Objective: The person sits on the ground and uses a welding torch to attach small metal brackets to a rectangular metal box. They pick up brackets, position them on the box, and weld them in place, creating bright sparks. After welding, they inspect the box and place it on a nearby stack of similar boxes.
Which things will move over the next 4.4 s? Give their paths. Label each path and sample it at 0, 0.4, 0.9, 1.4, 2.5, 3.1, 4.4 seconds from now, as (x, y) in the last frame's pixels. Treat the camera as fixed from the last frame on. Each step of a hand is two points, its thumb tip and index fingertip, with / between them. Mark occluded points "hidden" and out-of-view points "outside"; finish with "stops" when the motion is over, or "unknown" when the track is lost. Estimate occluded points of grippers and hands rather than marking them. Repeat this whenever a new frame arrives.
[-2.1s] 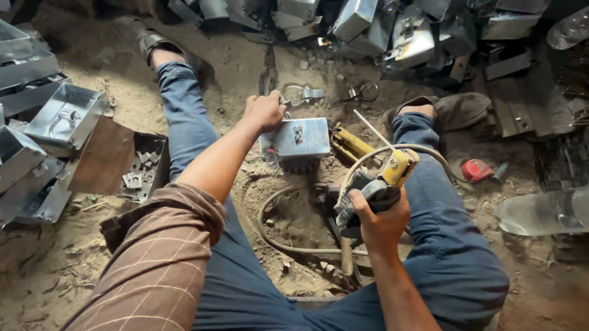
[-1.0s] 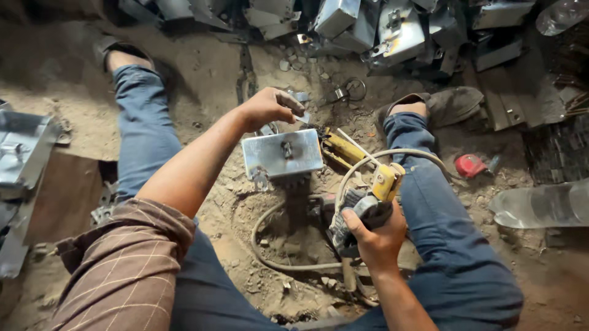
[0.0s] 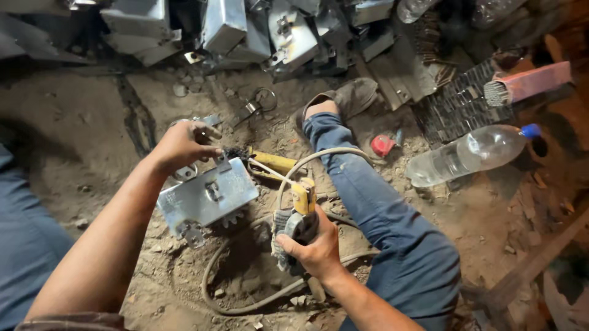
yellow welding electrode holder with rod and cable: (303, 210) (301, 210) (289, 204) (287, 205) stops
left hand: (218, 153)/(220, 138) (214, 156)/(222, 140) (219, 159)/(223, 140) (219, 158)/(223, 138) (214, 154)/(219, 136) (213, 148)/(220, 140) (218, 165)/(222, 147)
right hand: (280, 239)/(292, 215) (278, 238)/(291, 216) (266, 231)/(284, 216) stops

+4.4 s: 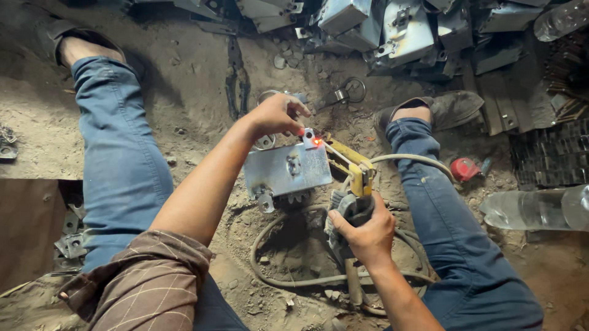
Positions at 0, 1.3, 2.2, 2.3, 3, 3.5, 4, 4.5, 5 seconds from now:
yellow welding electrode holder with rod and cable: (360, 194) (373, 194) (370, 192) (370, 193) (333, 199) (331, 203) (331, 202) (330, 198) (360, 200)
left hand: (300, 133)/(308, 117) (297, 109)/(304, 108) (302, 137)/(303, 130) (303, 138)/(303, 130) (208, 163)/(206, 152) (206, 146)/(205, 137) (205, 147)/(204, 139) stops
right hand: (332, 212)/(353, 202) (341, 209)/(366, 190) (338, 209)/(361, 195) (339, 210)/(361, 194) (317, 219)/(338, 194) (316, 221)/(339, 199) (314, 221)/(342, 197) (319, 215)/(334, 199) (332, 215)/(353, 201)

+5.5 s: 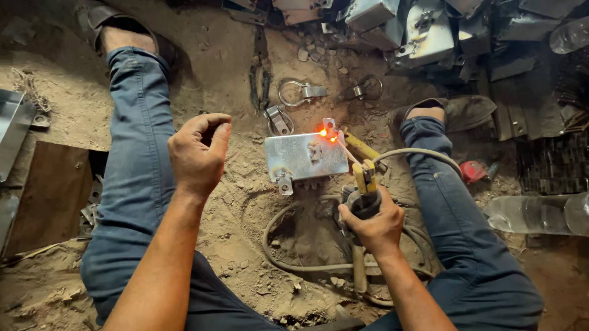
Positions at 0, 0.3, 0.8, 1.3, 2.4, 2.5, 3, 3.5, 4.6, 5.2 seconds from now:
yellow welding electrode holder with rod and cable: (365, 188) (364, 188) (361, 187) (360, 187) (401, 187) (401, 185) outside outside (448, 314) hidden
left hand: (225, 123)/(226, 119) (225, 122)/(226, 118) (225, 124)/(226, 118) (226, 123)/(227, 119) (227, 121)/(226, 116) (229, 120)/(229, 116) (237, 126)/(238, 116) (266, 171)/(265, 156) (328, 256)/(333, 246) (329, 252)/(335, 242)
right hand: (342, 206)/(358, 193) (340, 206)/(358, 192) (339, 209)/(359, 197) (337, 207)/(355, 193) (366, 196)/(392, 184) (367, 197)/(392, 182) (587, 234)/outside outside (460, 284)/(476, 276) unknown

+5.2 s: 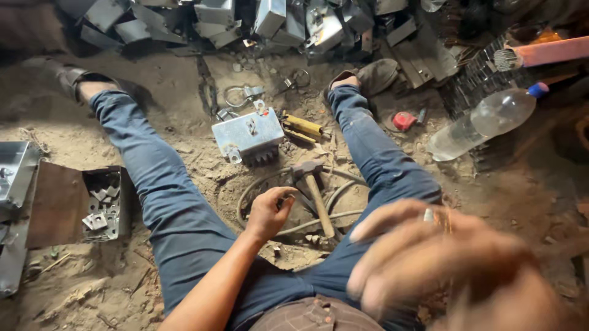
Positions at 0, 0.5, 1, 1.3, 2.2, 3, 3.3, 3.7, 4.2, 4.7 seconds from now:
left hand: (291, 201)/(293, 192) (284, 196)/(286, 188) (290, 193)/(279, 204) (284, 189)/(288, 183) (268, 172)/(293, 170) (293, 199)/(293, 168) (257, 194)/(277, 191) (304, 213)/(298, 185) (304, 208)/(307, 195) (316, 203)/(314, 187)
right hand: outside/(381, 275) (396, 273)/(366, 251) (307, 165)/(310, 151) (298, 173)/(300, 159) (269, 241)/(258, 197) (310, 190)/(266, 179) (277, 200)/(266, 174) (299, 191)/(279, 174) (276, 197)/(262, 196) (290, 189)/(274, 185)

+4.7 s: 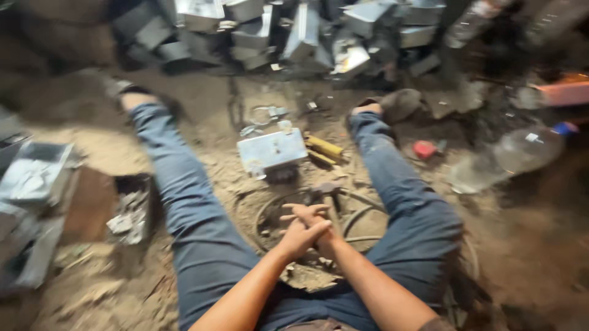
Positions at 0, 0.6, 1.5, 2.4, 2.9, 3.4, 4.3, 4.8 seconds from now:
left hand: (326, 226)/(325, 209) (326, 223)/(325, 207) (333, 225)/(331, 206) (320, 229)/(320, 213) (319, 226)/(320, 212) (318, 226)/(318, 211) (330, 225)/(327, 206) (249, 164)/(250, 157)
right hand: (300, 210)/(284, 205) (301, 210)/(287, 211) (301, 207)/(288, 205) (296, 208)/(279, 208) (291, 213)/(276, 212) (286, 217)/(273, 214) (299, 207)/(289, 197) (311, 205)/(315, 193)

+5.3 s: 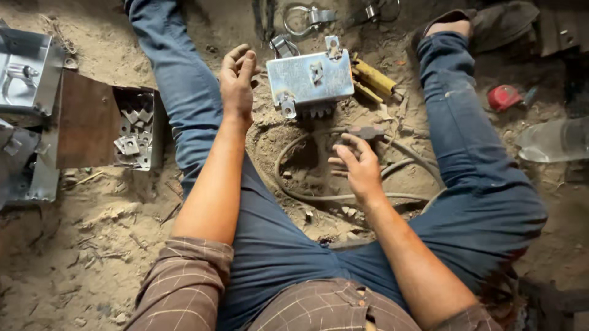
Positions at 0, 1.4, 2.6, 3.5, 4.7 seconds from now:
left hand: (249, 56)/(246, 48) (246, 58)/(230, 46) (240, 60)/(264, 68) (249, 63)/(264, 70) (257, 69)/(284, 80)
right hand: (341, 148)/(342, 136) (336, 156)/(335, 148) (326, 154)/(326, 146) (327, 156)/(328, 150) (336, 154)/(336, 147)

